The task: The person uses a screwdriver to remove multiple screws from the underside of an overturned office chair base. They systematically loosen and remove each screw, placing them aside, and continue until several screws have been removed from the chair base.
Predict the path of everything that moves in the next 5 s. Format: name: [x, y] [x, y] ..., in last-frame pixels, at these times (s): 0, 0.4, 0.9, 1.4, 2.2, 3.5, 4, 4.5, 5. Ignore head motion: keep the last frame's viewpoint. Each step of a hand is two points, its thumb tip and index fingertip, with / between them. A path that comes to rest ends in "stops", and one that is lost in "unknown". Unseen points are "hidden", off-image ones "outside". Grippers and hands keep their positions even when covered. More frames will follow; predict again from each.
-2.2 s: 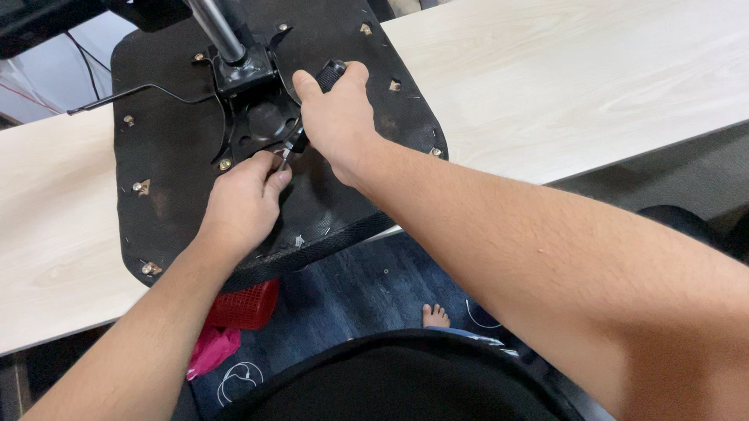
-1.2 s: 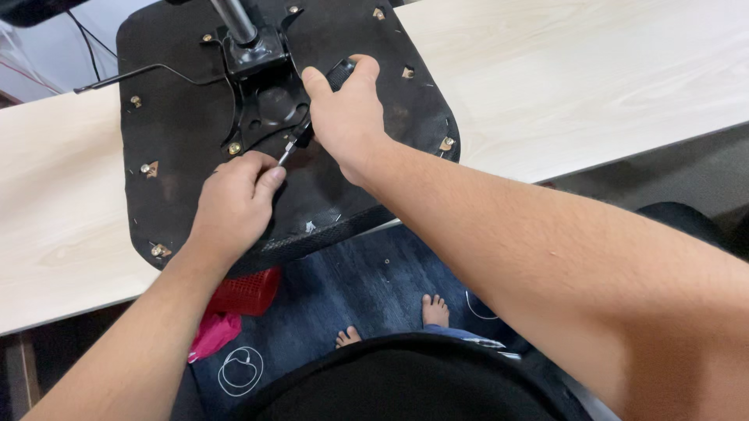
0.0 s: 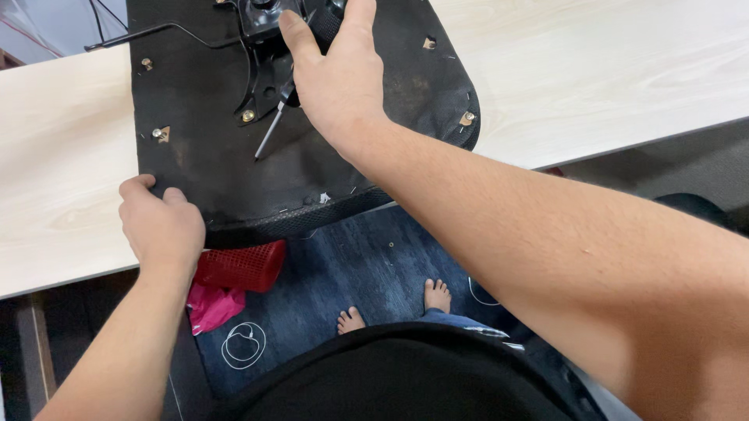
black-handled screwdriver: [301, 72] [275, 60] [175, 92] [200, 118] [268, 42] [254, 56] stops
left hand: [173, 190]/[143, 177] [250, 159]/[246, 138] [191, 186]/[187, 183] [182, 207]/[174, 196] [235, 141]/[236, 111] [248, 153]/[240, 111] [251, 154]/[244, 110] stops
right hand: [285, 19]/outside [255, 0]/outside [127, 98]/[164, 34] [165, 90]/[208, 59] [244, 9]/outside [247, 60]/[237, 9] [247, 64]/[225, 26] [260, 62]/[244, 24] [237, 63]/[240, 15]

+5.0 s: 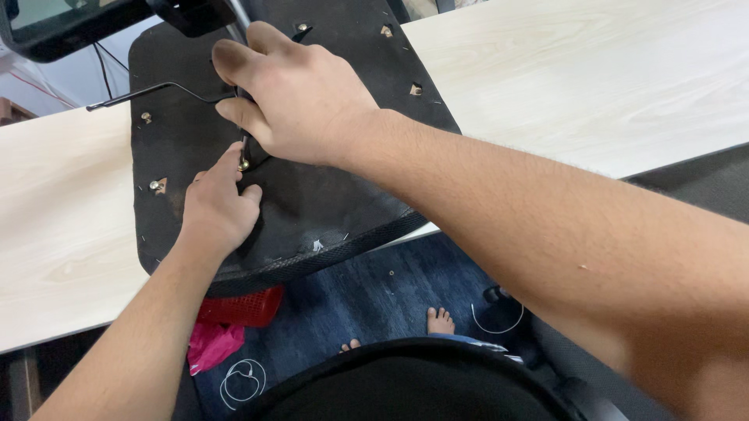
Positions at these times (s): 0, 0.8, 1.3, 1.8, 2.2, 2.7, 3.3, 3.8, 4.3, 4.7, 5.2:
black-handled screwdriver: [246, 101] [221, 89] [214, 83] [206, 84] [205, 79] [187, 88] [164, 101] [169, 99] [173, 96] [176, 94] [214, 100]
left hand: [255, 191]/[242, 143] [241, 189]/[235, 150] [244, 186]/[238, 149] [244, 189]/[237, 151] [245, 188]/[234, 152] [245, 166]/[232, 153] [224, 157]/[218, 149] [226, 159]/[226, 165] [228, 161]/[231, 166] [229, 158]/[229, 169] [240, 162]/[237, 159]
right hand: [233, 109]/[233, 67] [210, 80]/[180, 33] [209, 86]/[173, 28] [183, 68]/[156, 8] [165, 82]/[167, 11] [179, 120]/[157, 57] [163, 151]/[107, 96] [167, 125]/[129, 45] [163, 94]/[168, 71] [159, 116]/[169, 40] [184, 119]/[189, 42]

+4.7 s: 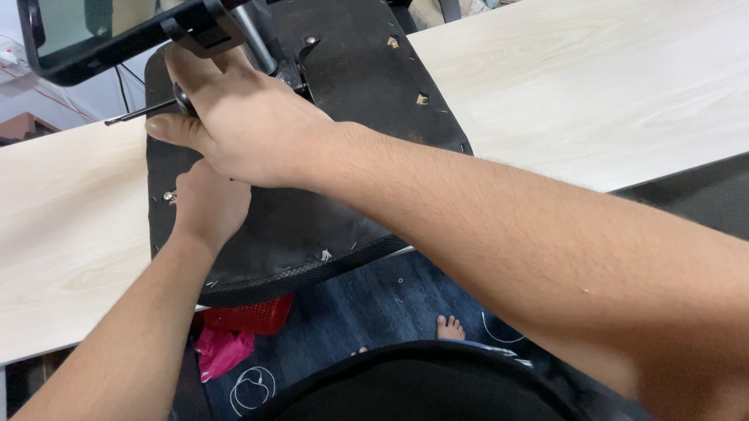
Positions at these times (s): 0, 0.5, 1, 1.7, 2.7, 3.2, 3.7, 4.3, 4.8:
black-handled screwdriver: [190, 108] [225, 112] [260, 117] [234, 115] [216, 101] [206, 94] [200, 108] hidden hidden
left hand: [240, 166]/[240, 177] [251, 171]/[248, 167] [246, 184]/[247, 158] [239, 181]/[246, 162] [238, 183]/[247, 166] [244, 183]/[246, 166] [240, 173]/[241, 175] [254, 166]/[244, 162] [262, 158]/[244, 135]
right hand: [174, 129]/[184, 58] [196, 131]/[202, 59] [267, 124]/[251, 89] [243, 113]/[192, 54] [195, 128]/[181, 51] [213, 142]/[158, 78] [181, 141]/[150, 92] [239, 153]/[212, 129] [239, 149]/[188, 70]

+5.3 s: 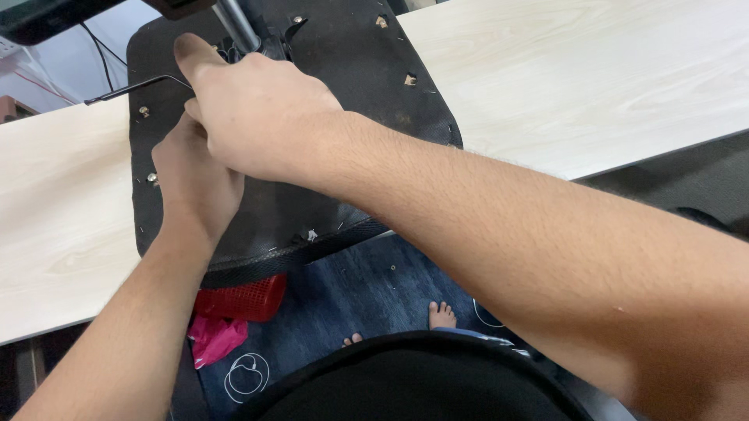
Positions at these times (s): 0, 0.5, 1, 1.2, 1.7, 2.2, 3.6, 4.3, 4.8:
black-handled screwdriver: hidden [226, 108] [232, 94] [231, 98] [229, 108] [219, 91] [153, 121] [164, 90] [190, 85]
left hand: [239, 137]/[223, 128] [244, 129]/[234, 122] [259, 131]/[242, 112] [257, 131]/[242, 123] [232, 186]/[225, 148] [237, 182]/[236, 147] [248, 167]/[237, 155] [233, 148]/[225, 144] [232, 124]/[216, 104]
right hand: [213, 114]/[201, 62] [200, 94]/[232, 67] [213, 104]/[230, 53] [231, 96]/[245, 60] [235, 114]/[212, 78] [222, 86]/[186, 15] [134, 148]/[116, 74] [180, 90]/[123, 34] [189, 61]/[189, 51]

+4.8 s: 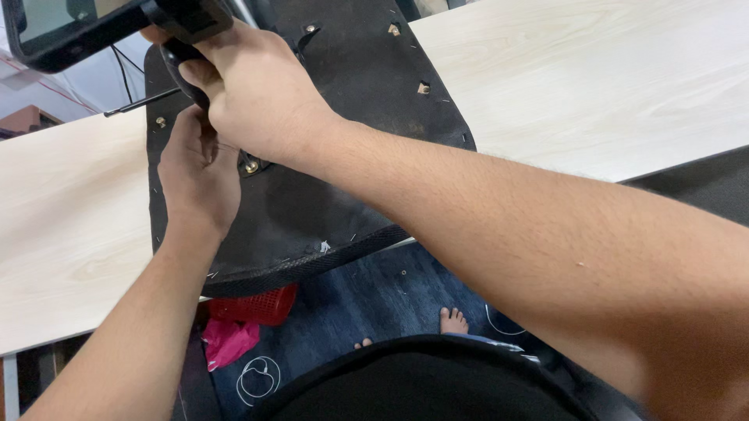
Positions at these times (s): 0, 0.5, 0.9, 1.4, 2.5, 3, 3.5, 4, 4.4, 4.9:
black-handled screwdriver: [197, 91] [207, 91] [209, 95] [218, 105] [215, 115] [234, 106] [257, 94] [250, 82] [227, 85] [206, 90]
left hand: [237, 128]/[222, 109] [240, 126]/[221, 108] [243, 131]/[218, 106] [235, 128]/[222, 112] [242, 139]/[235, 130] [244, 153]/[242, 150] [237, 175]/[219, 149] [232, 189]/[236, 163] stops
right hand: [195, 67]/[194, 58] [206, 68]/[173, 34] [194, 75]/[169, 50] [202, 96]/[180, 72] [206, 116]/[186, 101] [223, 146]/[203, 131] [253, 61]/[252, 21] [242, 67]/[242, 25] [216, 86]/[208, 39] [202, 101]/[181, 62]

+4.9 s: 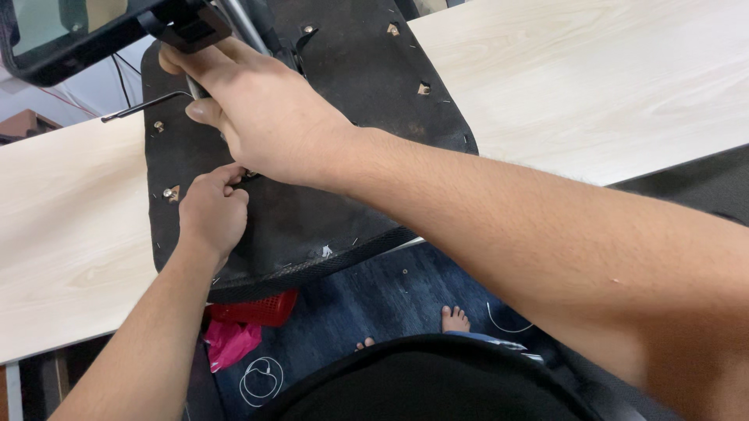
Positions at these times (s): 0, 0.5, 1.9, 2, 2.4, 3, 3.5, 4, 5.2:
black-handled screwdriver: [206, 98] [179, 91] [188, 95] [186, 92] [190, 90] [187, 94] [202, 114] [214, 122] [249, 115]
left hand: [238, 196]/[242, 167] [245, 183]/[246, 174] [241, 146]/[227, 145] [239, 147]/[227, 147] [235, 138]/[223, 137] [236, 145]/[212, 138] [242, 147]/[217, 133] [246, 151]/[230, 148] [273, 149]/[257, 139]
right hand: [201, 110]/[180, 71] [175, 97]/[175, 61] [178, 95]/[180, 85] [163, 104]/[177, 85] [154, 98]/[183, 92] [153, 100]/[143, 72] [174, 120]/[161, 91] [192, 134]/[171, 105] [149, 16]/[194, 45]

